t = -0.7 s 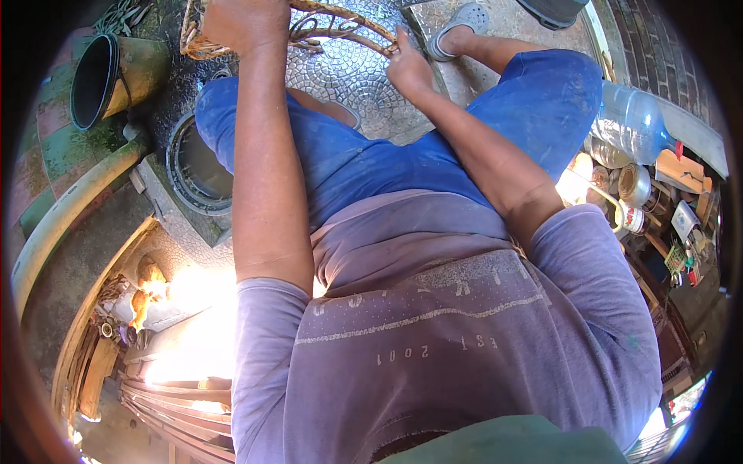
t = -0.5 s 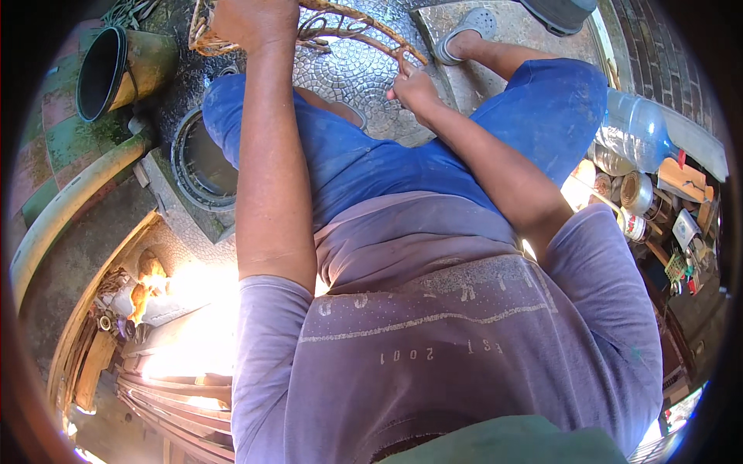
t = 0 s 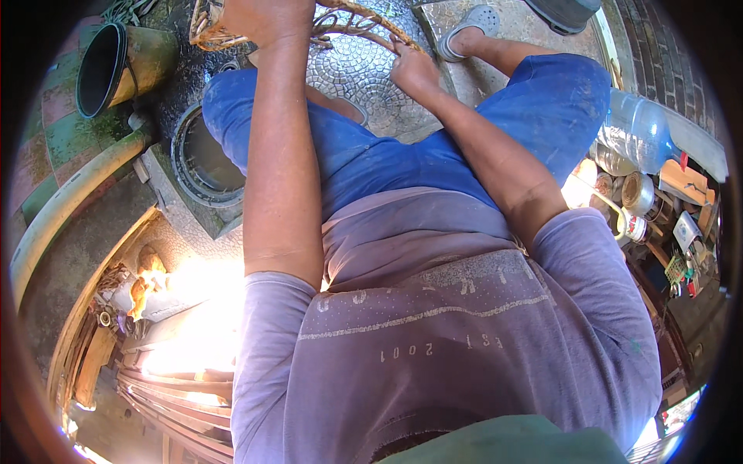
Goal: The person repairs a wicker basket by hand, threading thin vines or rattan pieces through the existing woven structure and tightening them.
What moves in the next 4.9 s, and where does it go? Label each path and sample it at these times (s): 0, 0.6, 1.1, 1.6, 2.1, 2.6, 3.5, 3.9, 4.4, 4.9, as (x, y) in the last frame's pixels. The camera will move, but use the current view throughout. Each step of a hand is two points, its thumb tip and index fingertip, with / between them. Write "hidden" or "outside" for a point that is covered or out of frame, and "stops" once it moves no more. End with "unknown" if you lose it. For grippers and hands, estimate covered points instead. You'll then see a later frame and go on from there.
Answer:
rusty ornamental metal rack: (319, 14) (313, 15) outside outside outside outside (298, 6) (292, 13) (294, 13) (290, 18)
crumpled gray-brown scrubbing rag: hidden hidden outside outside outside outside (427, 37) (428, 74) (398, 57) (380, 54)
right hand: (397, 61)/(394, 44) (397, 77)/(394, 79) (400, 52)/(394, 34) (300, 1)/outside outside outside (418, 48)/(425, 45) (420, 74)/(423, 83) (402, 54)/(398, 55) (378, 52)/(375, 56)

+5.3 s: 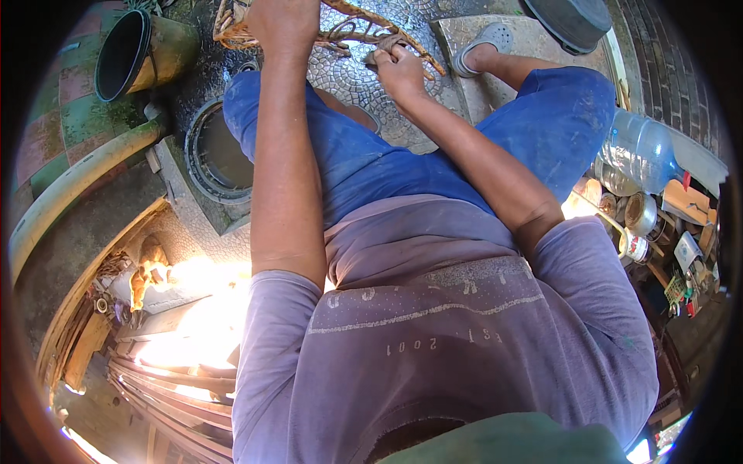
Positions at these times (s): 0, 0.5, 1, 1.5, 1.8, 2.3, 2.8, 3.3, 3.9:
rusty ornamental metal rack: (327, 16) (326, 15) (343, 8) (355, 9) outside outside outside (418, 25) (430, 8)
crumpled gray-brown scrubbing rag: (383, 52) (393, 54) outside (450, 3) (473, 11) (452, 0) (173, 116) (249, 158) hidden
left hand: outside outside outside (459, 1)/outside (481, 16)/outside outside (152, 117)/(153, 107) (236, 151)/(234, 149) (282, 157)/(278, 155)
right hand: (379, 55)/(378, 56) (388, 63)/(389, 63) (460, 5)/outside (463, 25)/(461, 9) (486, 38)/(481, 15) (531, 24)/(520, 13) (517, 32)/(526, 23) (523, 42)/(534, 34) (534, 55)/(544, 49)

